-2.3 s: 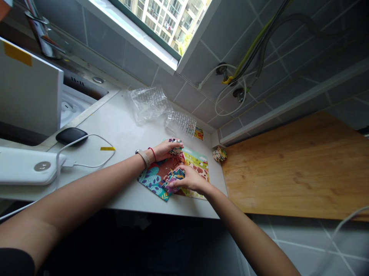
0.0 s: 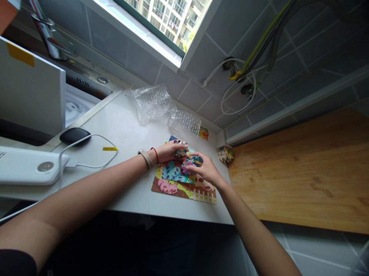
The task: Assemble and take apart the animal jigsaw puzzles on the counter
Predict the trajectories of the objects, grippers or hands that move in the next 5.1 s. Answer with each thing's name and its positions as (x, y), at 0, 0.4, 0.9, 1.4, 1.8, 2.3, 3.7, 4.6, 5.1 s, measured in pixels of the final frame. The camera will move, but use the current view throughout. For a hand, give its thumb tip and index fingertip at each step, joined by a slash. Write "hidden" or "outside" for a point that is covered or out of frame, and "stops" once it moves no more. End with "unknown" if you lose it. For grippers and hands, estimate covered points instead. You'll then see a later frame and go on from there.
large stack of jigsaw pieces: (192, 163) (193, 165) (205, 162) (189, 165) (186, 177) (185, 177) (182, 162) (189, 160) (200, 151)
small handful of jigsaw pieces: (180, 150) (181, 150) (180, 150) (181, 149) (180, 149) (176, 143) stops
left hand: (190, 147)/(187, 145) (190, 147)/(187, 146) (189, 146)/(186, 146) (188, 145)/(186, 145) (188, 145)/(186, 145) (183, 136)/(180, 138) (179, 132)/(177, 134) (182, 135)/(179, 136) (183, 135)/(179, 136)
right hand: (185, 167)/(188, 156) (185, 173)/(189, 159) (203, 163)/(206, 153) (182, 168)/(187, 158) (180, 184)/(182, 168) (178, 186)/(183, 172) (176, 171)/(177, 155) (183, 167)/(188, 156) (195, 157)/(201, 146)

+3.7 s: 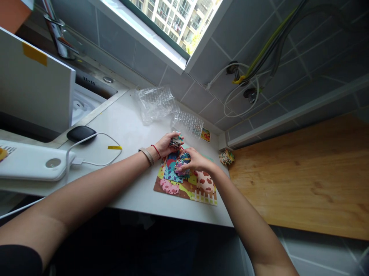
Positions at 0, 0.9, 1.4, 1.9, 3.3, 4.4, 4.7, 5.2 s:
large stack of jigsaw pieces: (183, 163) (191, 161) (202, 152) (192, 156) (207, 143) (195, 145) (199, 145) (189, 142)
left hand: (182, 133)/(180, 135) (185, 136)/(181, 137) (186, 136)/(182, 137) (185, 137)/(182, 138) (184, 129)/(184, 137) (189, 146)/(184, 137) (191, 144)/(184, 135) (182, 130)/(185, 132)
right hand: (178, 172)/(179, 156) (186, 168)/(190, 157) (198, 158)/(203, 148) (185, 162)/(190, 154) (206, 137)/(208, 138) (196, 141)/(194, 139) (201, 141)/(203, 142) (185, 145)/(196, 136)

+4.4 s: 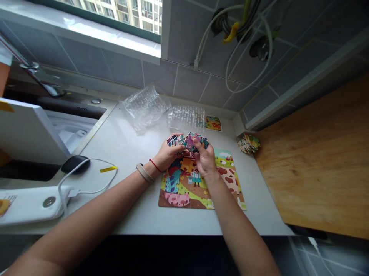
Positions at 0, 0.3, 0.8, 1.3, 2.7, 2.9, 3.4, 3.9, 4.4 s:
large stack of jigsaw pieces: (195, 143) (202, 141) (187, 142) (195, 142) (190, 142) (190, 142) (197, 142) (200, 141) (191, 144)
left hand: (188, 147)/(181, 136) (189, 143)/(181, 134) (174, 130)/(182, 130) (179, 137)/(189, 128) (180, 144)/(184, 131) (183, 144)/(184, 131) (186, 148)/(188, 134) (184, 146)/(186, 135) (184, 146)/(188, 134)
right hand: (193, 138)/(194, 135) (201, 136)/(207, 135) (182, 147)/(192, 132) (186, 147)/(206, 127) (193, 141)/(196, 133) (194, 139)/(196, 133) (203, 137)/(206, 132) (206, 138)/(210, 132) (194, 139)/(195, 135)

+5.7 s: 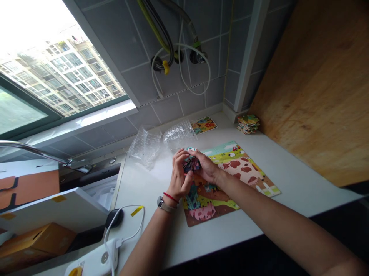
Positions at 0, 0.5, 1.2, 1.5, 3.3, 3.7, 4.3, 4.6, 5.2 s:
large stack of jigsaw pieces: (191, 163) (182, 161) (188, 163) (190, 159) hidden (184, 140) stops
small bubble wrap bag: (178, 136) (178, 136) (178, 136) (178, 136) (184, 140) (186, 142) (190, 143) stops
left hand: (192, 172)/(191, 156) (175, 167)/(171, 153) (181, 163)/(187, 154) (182, 167)/(181, 148) (171, 155)/(171, 150) (171, 155)/(170, 150) (166, 155)/(172, 151) (177, 161)/(181, 156) (182, 164)/(180, 155)
right hand: (188, 151)/(188, 151) (182, 164)/(182, 153) (183, 163)/(184, 158) (184, 160)/(186, 154) unknown

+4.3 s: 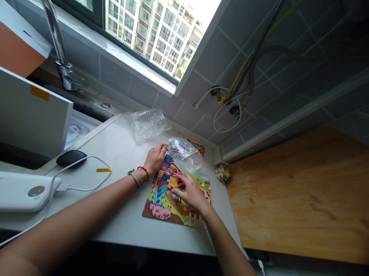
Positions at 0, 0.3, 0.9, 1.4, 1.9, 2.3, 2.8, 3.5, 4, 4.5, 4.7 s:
blue jigsaw pieces bunch: (162, 184) (162, 184) (162, 184) (167, 180) (170, 178) (174, 177) (173, 188) (169, 189) (171, 188) (174, 187) (174, 187)
left hand: (166, 147)/(169, 148) (166, 158)/(172, 157) (168, 163)/(171, 155) (172, 157)/(171, 153) (166, 173)/(172, 167) (165, 170)/(170, 166) (171, 189)/(178, 185) (153, 201)/(165, 191) (159, 197)/(163, 193) (169, 191)/(175, 178) (165, 190)/(177, 174)
right hand: (173, 189)/(174, 176) (174, 178)/(178, 176) (173, 179)/(170, 169) (169, 182)/(169, 171) (171, 183)/(171, 172) (178, 182)/(177, 173) (175, 185)/(173, 173) (170, 194)/(169, 178) (170, 196)/(169, 177) (181, 187)/(176, 176) (181, 182)/(178, 176)

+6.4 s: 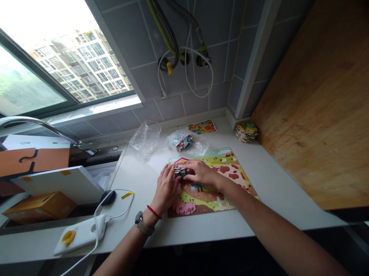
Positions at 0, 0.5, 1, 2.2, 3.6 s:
farm picture puzzle board: (209, 181) (209, 181) (209, 181) (209, 181) (198, 197)
blue jigsaw pieces bunch: (182, 172) (191, 157) (190, 143) hidden hidden
left hand: (178, 177)/(177, 165) (173, 165)/(174, 160) (169, 163)/(172, 162) (174, 183)/(172, 171) (176, 243)/(187, 236)
right hand: (183, 178)/(177, 171) (193, 159)/(191, 152) (184, 143)/(190, 140) (231, 195)/(230, 181) (203, 252)/(187, 248)

